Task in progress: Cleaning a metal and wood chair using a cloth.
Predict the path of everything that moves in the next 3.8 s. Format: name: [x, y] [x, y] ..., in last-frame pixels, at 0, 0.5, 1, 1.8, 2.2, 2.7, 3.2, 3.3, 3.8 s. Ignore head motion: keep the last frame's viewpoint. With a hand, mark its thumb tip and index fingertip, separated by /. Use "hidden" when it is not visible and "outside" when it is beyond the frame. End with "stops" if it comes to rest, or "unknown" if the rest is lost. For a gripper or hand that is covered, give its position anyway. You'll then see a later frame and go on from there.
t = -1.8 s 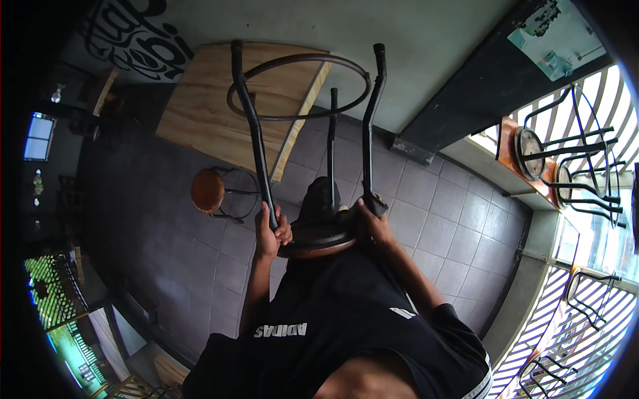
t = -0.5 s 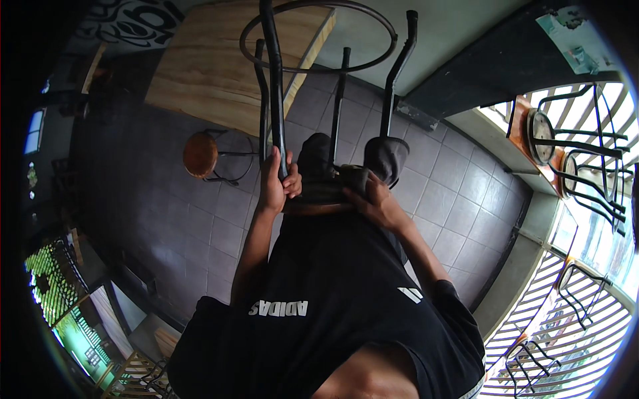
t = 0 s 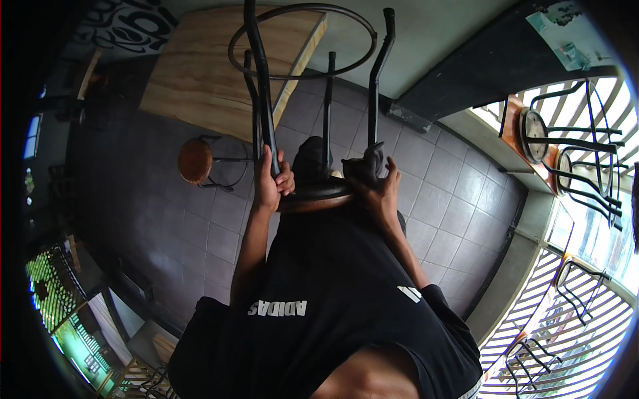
black metal stool with round wooden seat: [312, 120] [314, 120] [322, 124] [323, 128] [321, 130] [314, 125] [313, 128] [322, 128] [314, 131]
dark grey and green cloth: [365, 167] [354, 167] [359, 170] [368, 184] [328, 194] [336, 183] [340, 187] [329, 186] [356, 179]
left hand: [262, 148]/[281, 161] [268, 143]/[286, 159] [280, 149]/[297, 166] [281, 148]/[298, 165] [282, 140]/[296, 157] [280, 135]/[295, 154] [296, 148]/[306, 163] [296, 144]/[306, 160] [290, 140]/[300, 160]
right hand: [361, 176]/[383, 161] [359, 176]/[371, 168] [358, 179]/[370, 172] [365, 192]/[378, 189] [340, 207]/[343, 193] [348, 192]/[336, 175] [350, 200]/[336, 179] [336, 198]/[326, 176] [356, 196]/[354, 177]

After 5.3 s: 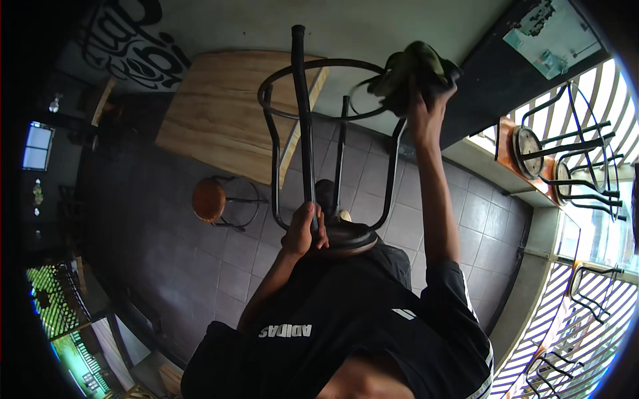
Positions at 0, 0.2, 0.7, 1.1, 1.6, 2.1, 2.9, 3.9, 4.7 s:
black metal stool with round wooden seat: [329, 165] [329, 164] [313, 168] [312, 169] [317, 166] [311, 161] [315, 159] [313, 165] hidden
dark grey and green cloth: [411, 76] [389, 73] [366, 84] [348, 90] [313, 101] [351, 87] [331, 74] [293, 87] [297, 79]
left hand: [310, 202]/[320, 215] [308, 208]/[320, 220] [298, 214]/[313, 224] [267, 184]/[295, 187] [285, 182]/[304, 194] stops
right hand: [420, 86]/[427, 82] [392, 74]/[396, 67] [366, 92]/[365, 71] [344, 80]/[353, 70] [287, 90]/[293, 80] [354, 75]/[358, 64] [342, 79]/[337, 57] [276, 76]/[292, 60] [287, 75]/[302, 50]

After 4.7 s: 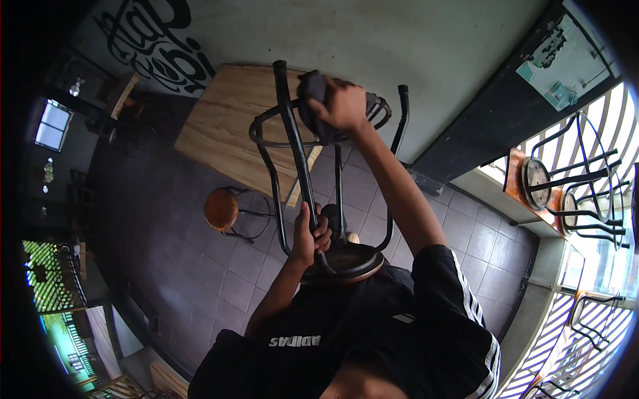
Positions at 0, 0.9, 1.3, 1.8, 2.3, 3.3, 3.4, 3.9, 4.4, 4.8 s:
black metal stool with round wooden seat: hidden [329, 186] [321, 186] [319, 186] [318, 189] [331, 180] [333, 179] [325, 179] [314, 187] [298, 193]
dark grey and green cloth: [318, 106] [313, 97] [386, 32] [414, 34] [312, 98] [325, 92] [339, 88] [361, 90] [323, 100] [397, 145]
right hand: [309, 101]/[324, 78] [290, 107]/[300, 88] [405, 16]/[390, 27] [428, 15]/[431, 14] [315, 106]/[318, 79] [310, 89]/[308, 80] [295, 92]/[293, 80] [355, 96]/[366, 83] [334, 101]/[334, 84] [404, 156]/[405, 136]

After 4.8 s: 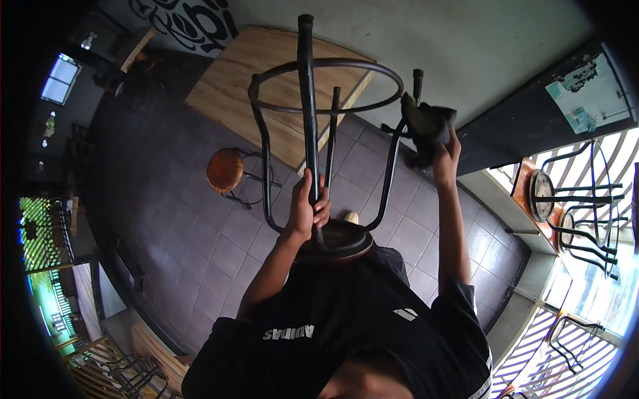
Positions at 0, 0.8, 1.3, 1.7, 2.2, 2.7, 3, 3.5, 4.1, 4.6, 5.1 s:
black metal stool with round wooden seat: [326, 156] [339, 173] [371, 173] [374, 171] [372, 177] [378, 178] [379, 178] [352, 169] [355, 169] [369, 174] [356, 173]
dark grey and green cloth: [426, 128] [346, 238] [358, 234] [405, 221] [423, 232] [395, 224] [423, 169] [389, 221] [401, 216] [433, 133] [393, 234]
left hand: [305, 170]/[322, 188] [343, 185]/[363, 199] [339, 175]/[341, 153] [309, 180]/[318, 195] [317, 186]/[329, 202] [323, 187]/[339, 203] [317, 194]/[330, 214] [295, 195]/[311, 208] [298, 189]/[311, 206] [309, 198]/[322, 217] [295, 196]/[309, 211]
right hand: [432, 140]/[436, 121] [339, 250]/[350, 227] [360, 235]/[358, 222] [425, 227]/[413, 212] [453, 233]/[433, 220] [404, 211]/[397, 218] [439, 135]/[429, 144] [389, 212]/[384, 213] [397, 196]/[390, 201] [440, 99]/[440, 108] [392, 216]/[387, 219]

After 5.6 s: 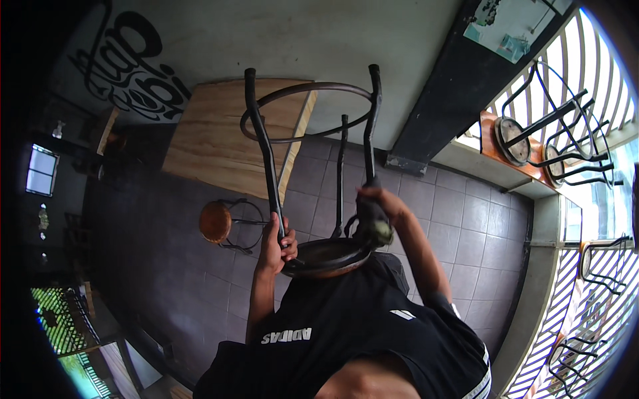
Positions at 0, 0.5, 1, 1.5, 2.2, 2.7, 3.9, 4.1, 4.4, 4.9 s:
black metal stool with round wooden seat: [318, 184] [309, 188] [329, 181] [317, 185] [338, 183] [336, 176] [332, 178] [332, 178] [330, 176] [319, 175]
dark grey and green cloth: [372, 217] [364, 208] [375, 165] [369, 228] [375, 239] [423, 127] [417, 102] [415, 108] [435, 92] [408, 120]
left hand: [272, 214]/[286, 228] [267, 222]/[282, 234] [285, 217]/[298, 231] [279, 213]/[294, 225] [294, 203]/[310, 216] [286, 214]/[302, 229] [286, 222]/[298, 238] [289, 224]/[302, 240] [291, 222]/[303, 239] [286, 221]/[299, 235]
right hand: [360, 191]/[360, 197] [353, 192]/[355, 201] [385, 105]/[383, 111] [362, 211]/[364, 217] [372, 234]/[373, 239] [456, 133]/[449, 119] [428, 63]/[421, 80] [410, 72]/[426, 81] [422, 76]/[425, 89] [422, 104]/[419, 101]

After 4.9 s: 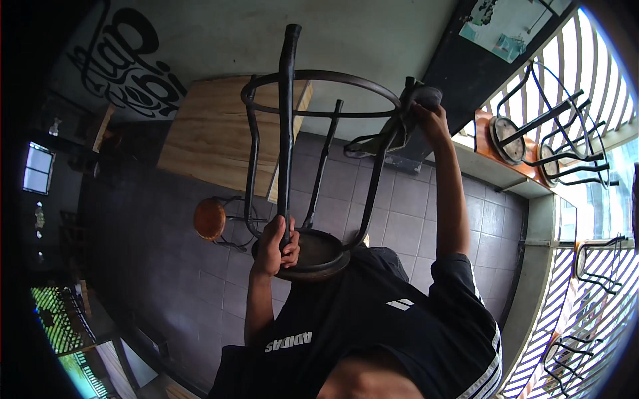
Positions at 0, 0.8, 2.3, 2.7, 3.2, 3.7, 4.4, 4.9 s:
dark grey and green cloth: [401, 118] [406, 107] [454, 81] [467, 94] [391, 142] [396, 154] [361, 191] [406, 117]
left hand: [278, 217]/[291, 232] [275, 227]/[289, 241] [277, 227]/[291, 242] [279, 231]/[292, 245] [284, 221]/[296, 236] [284, 223]/[298, 237] [273, 223]/[289, 236] [279, 222]/[294, 235]
right hand: [416, 102]/[413, 99] [421, 56]/[408, 70] [475, 71]/[465, 60] [483, 87]/[473, 78] [403, 115]/[396, 114] [406, 144]/[396, 141] [359, 197]/[361, 203] [408, 104]/[408, 107]

